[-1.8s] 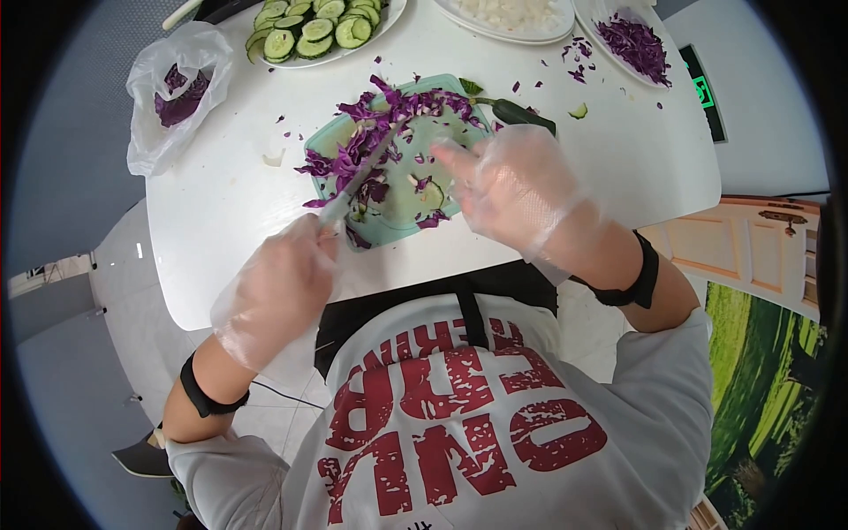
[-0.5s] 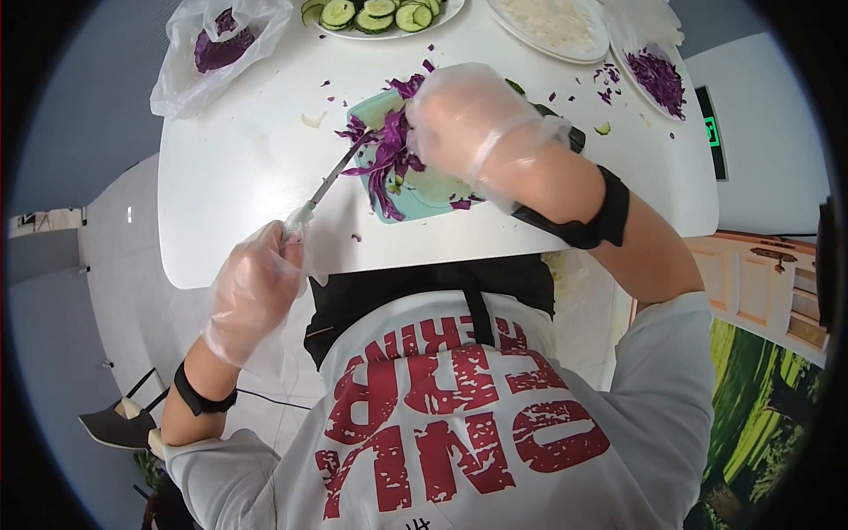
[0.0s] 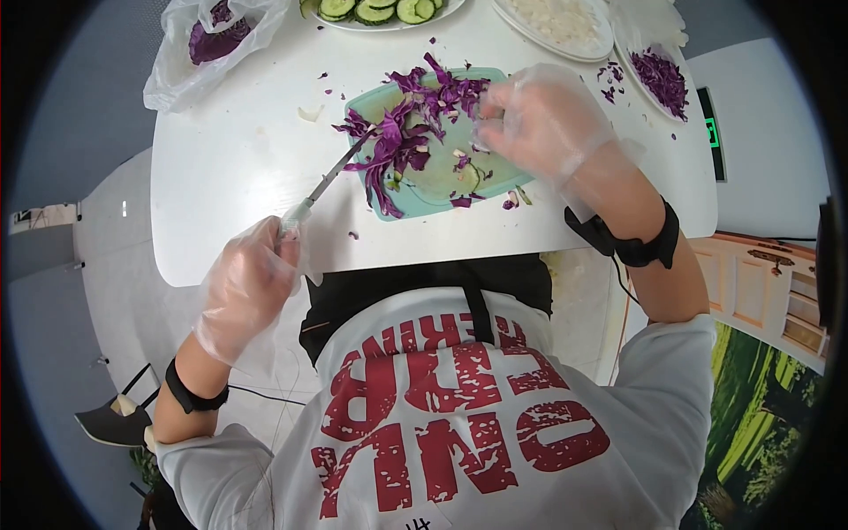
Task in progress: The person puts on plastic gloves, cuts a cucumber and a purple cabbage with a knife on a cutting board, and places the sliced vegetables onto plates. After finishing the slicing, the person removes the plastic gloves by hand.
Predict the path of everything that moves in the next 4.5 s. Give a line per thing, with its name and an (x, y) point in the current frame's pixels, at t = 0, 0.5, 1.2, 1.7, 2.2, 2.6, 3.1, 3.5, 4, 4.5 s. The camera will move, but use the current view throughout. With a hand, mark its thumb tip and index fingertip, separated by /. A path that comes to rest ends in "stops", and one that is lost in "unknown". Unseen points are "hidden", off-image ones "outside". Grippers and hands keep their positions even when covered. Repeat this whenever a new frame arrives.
knife with pale green handle: (322, 185) (324, 200) (334, 203) (365, 193) (397, 193) (399, 199) (396, 203) (397, 202) (396, 199) (409, 206)
pile of purple cabbage strips: (407, 122) (389, 133) (418, 124) (427, 125) stops
left hand: (294, 230)/(276, 258) (295, 244)/(281, 268) (307, 244)/(288, 262) (339, 239)/(319, 254) (367, 236)/(347, 256) (370, 239)/(349, 262) (368, 250)/(349, 265) (371, 244)/(351, 257) (368, 243)/(349, 264) (379, 248)/(361, 265)
right hand: (489, 130)/(496, 117) (423, 147)/(432, 144) (471, 126)/(480, 120) (483, 167)/(491, 156) (489, 187)/(493, 184) (473, 199)/(471, 171) (465, 204)/(459, 170) (465, 194)/(466, 172) (478, 193)/(470, 171) (481, 189)/(479, 174)

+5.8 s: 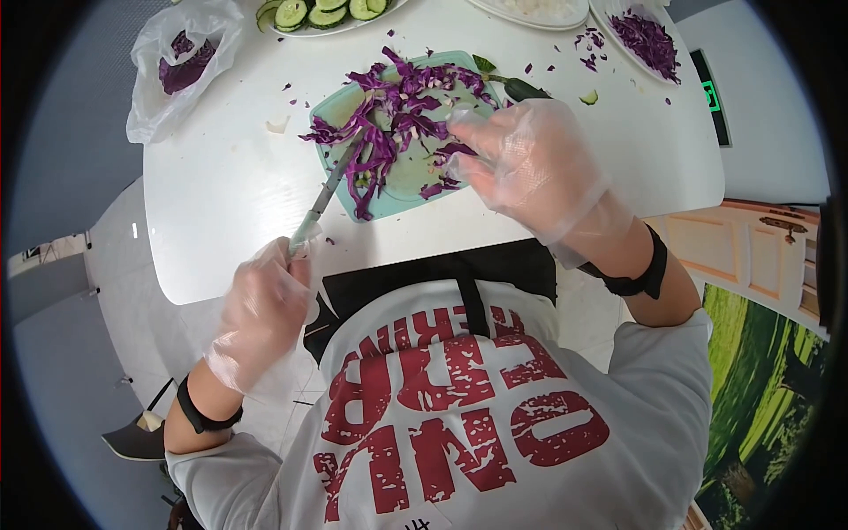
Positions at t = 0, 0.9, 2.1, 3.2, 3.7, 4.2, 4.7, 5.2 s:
knife with pale green handle: (326, 192) (310, 200) (361, 207) (377, 213) (374, 212) (372, 210) (380, 214) (393, 208)
pile of purple cabbage strips: (391, 117) (368, 110) (388, 116) (392, 116) stops
left hand: (302, 251)/(288, 274) (289, 248)/(277, 275) (332, 258)/(316, 280) (351, 257)/(337, 268) (356, 264)/(340, 271) (352, 272)/(332, 274) (354, 261)/(340, 284) (374, 266)/(353, 271)
right hand: (467, 168)/(460, 139) (406, 181)/(412, 180) (441, 172)/(454, 175) (436, 181)/(464, 188) (446, 189)/(462, 191) (445, 191)/(433, 176) (453, 195)/(453, 187) (453, 194)/(459, 190)

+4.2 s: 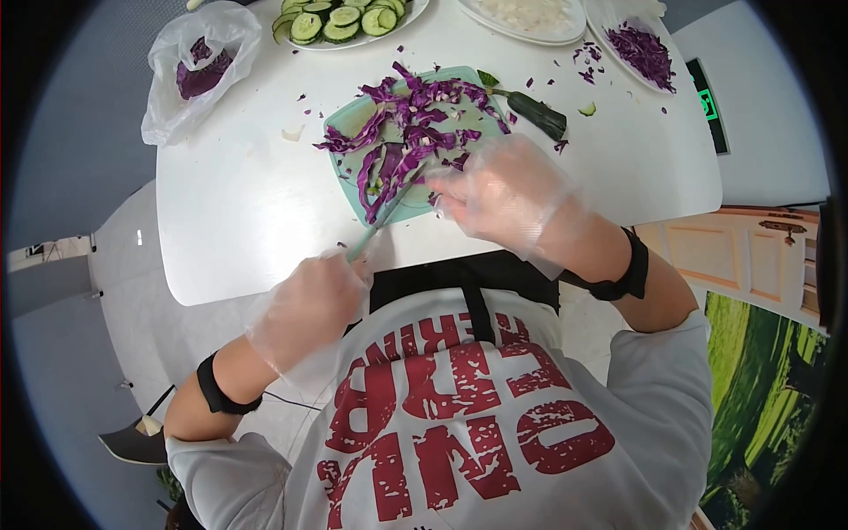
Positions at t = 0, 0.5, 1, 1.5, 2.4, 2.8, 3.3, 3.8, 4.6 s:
knife with pale green handle: (382, 216) (389, 220) (402, 215) (396, 212) (406, 226) (402, 226) (397, 231) (393, 233) (385, 241)
left hand: (361, 276)/(341, 278) (364, 264)/(349, 287) (383, 269)/(362, 275) (383, 270)/(362, 274) (382, 274)/(364, 271) (382, 279)/(367, 274) (380, 286)/(365, 279) (369, 293)/(362, 281) (368, 302)/(350, 298)
right hand: (452, 198)/(440, 184) (459, 202)/(459, 195) (459, 201)/(464, 198) (467, 203)/(456, 192) (469, 206)/(466, 195) (470, 204)/(473, 198) (473, 205)/(471, 194) (474, 203)/(470, 194) (468, 197)/(468, 194)

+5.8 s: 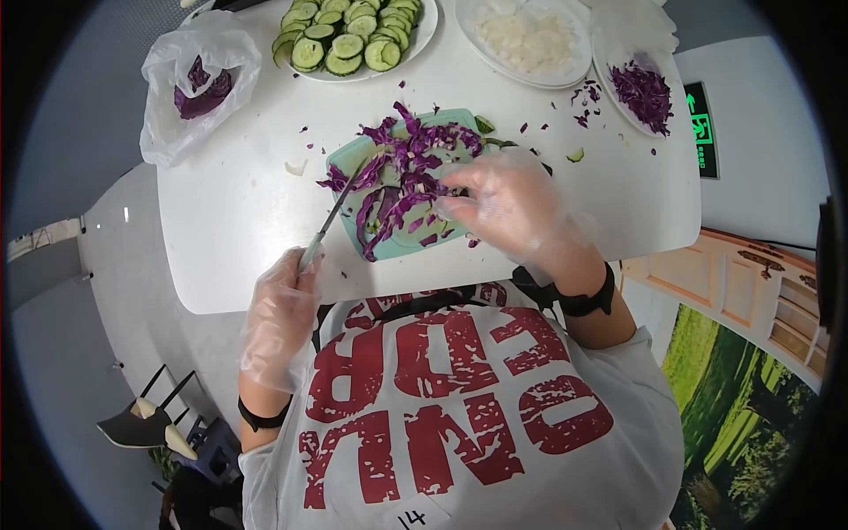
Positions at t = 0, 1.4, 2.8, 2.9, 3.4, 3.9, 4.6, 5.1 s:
knife with pale green handle: (329, 220) (334, 238) (331, 235) (333, 231) (336, 222) (327, 221) (346, 226) (349, 223)
pile of purple cabbage strips: (403, 166) (403, 166) (377, 175) (377, 175) (378, 175) (375, 180) (382, 177) (383, 177)
left hand: (312, 259)/(314, 261) (319, 266)/(306, 285) (320, 268)/(312, 282) (321, 269)/(313, 281) (326, 262)/(315, 277) (318, 255)/(310, 283) (338, 261)/(330, 281) (341, 261)/(330, 278)
right hand: (449, 203)/(451, 184) (449, 155)/(452, 132) (389, 213)/(372, 185) (389, 214)/(373, 185) (391, 208)/(376, 185) (399, 201)/(381, 175) (394, 205)/(385, 181) (395, 201)/(386, 181)

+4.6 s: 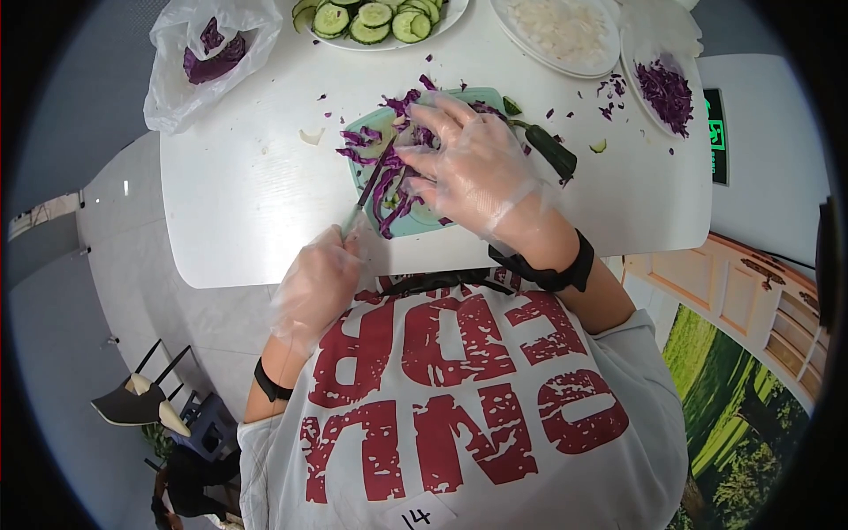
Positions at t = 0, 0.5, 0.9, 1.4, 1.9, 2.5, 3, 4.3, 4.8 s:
left hand: (353, 236)/(342, 256) (356, 236)/(343, 253) (359, 251)/(346, 243) (356, 244)/(340, 249) (359, 246)/(346, 267) (359, 265)/(351, 266) (357, 264)/(355, 257) (359, 278)/(362, 251) (358, 258)/(361, 247)
right hand: (417, 180)/(408, 155) (418, 176)/(409, 154) (423, 173)/(409, 153) (421, 177)/(411, 154) (419, 185)/(413, 147) (416, 187)/(407, 150) (417, 188)/(407, 150) (424, 203)/(411, 166) (424, 203)/(411, 167)

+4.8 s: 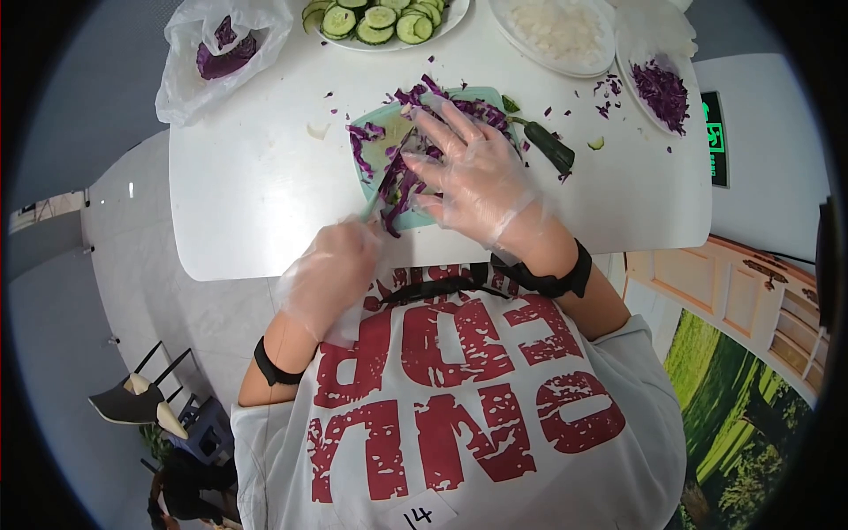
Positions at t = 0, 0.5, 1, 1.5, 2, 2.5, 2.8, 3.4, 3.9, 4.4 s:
knife with pale green handle: (378, 193) (376, 202) (373, 208) (361, 206) (379, 206) (376, 207) (371, 205) (343, 194) (375, 188) (385, 187)
left hand: (360, 251)/(362, 240) (359, 260)/(363, 251) (361, 249)/(352, 251) (359, 231)/(347, 250) (374, 242)/(365, 248) (360, 246)/(362, 249) (361, 247)/(364, 247) (343, 235)/(333, 242) (363, 227)/(354, 242) (373, 235)/(369, 247)

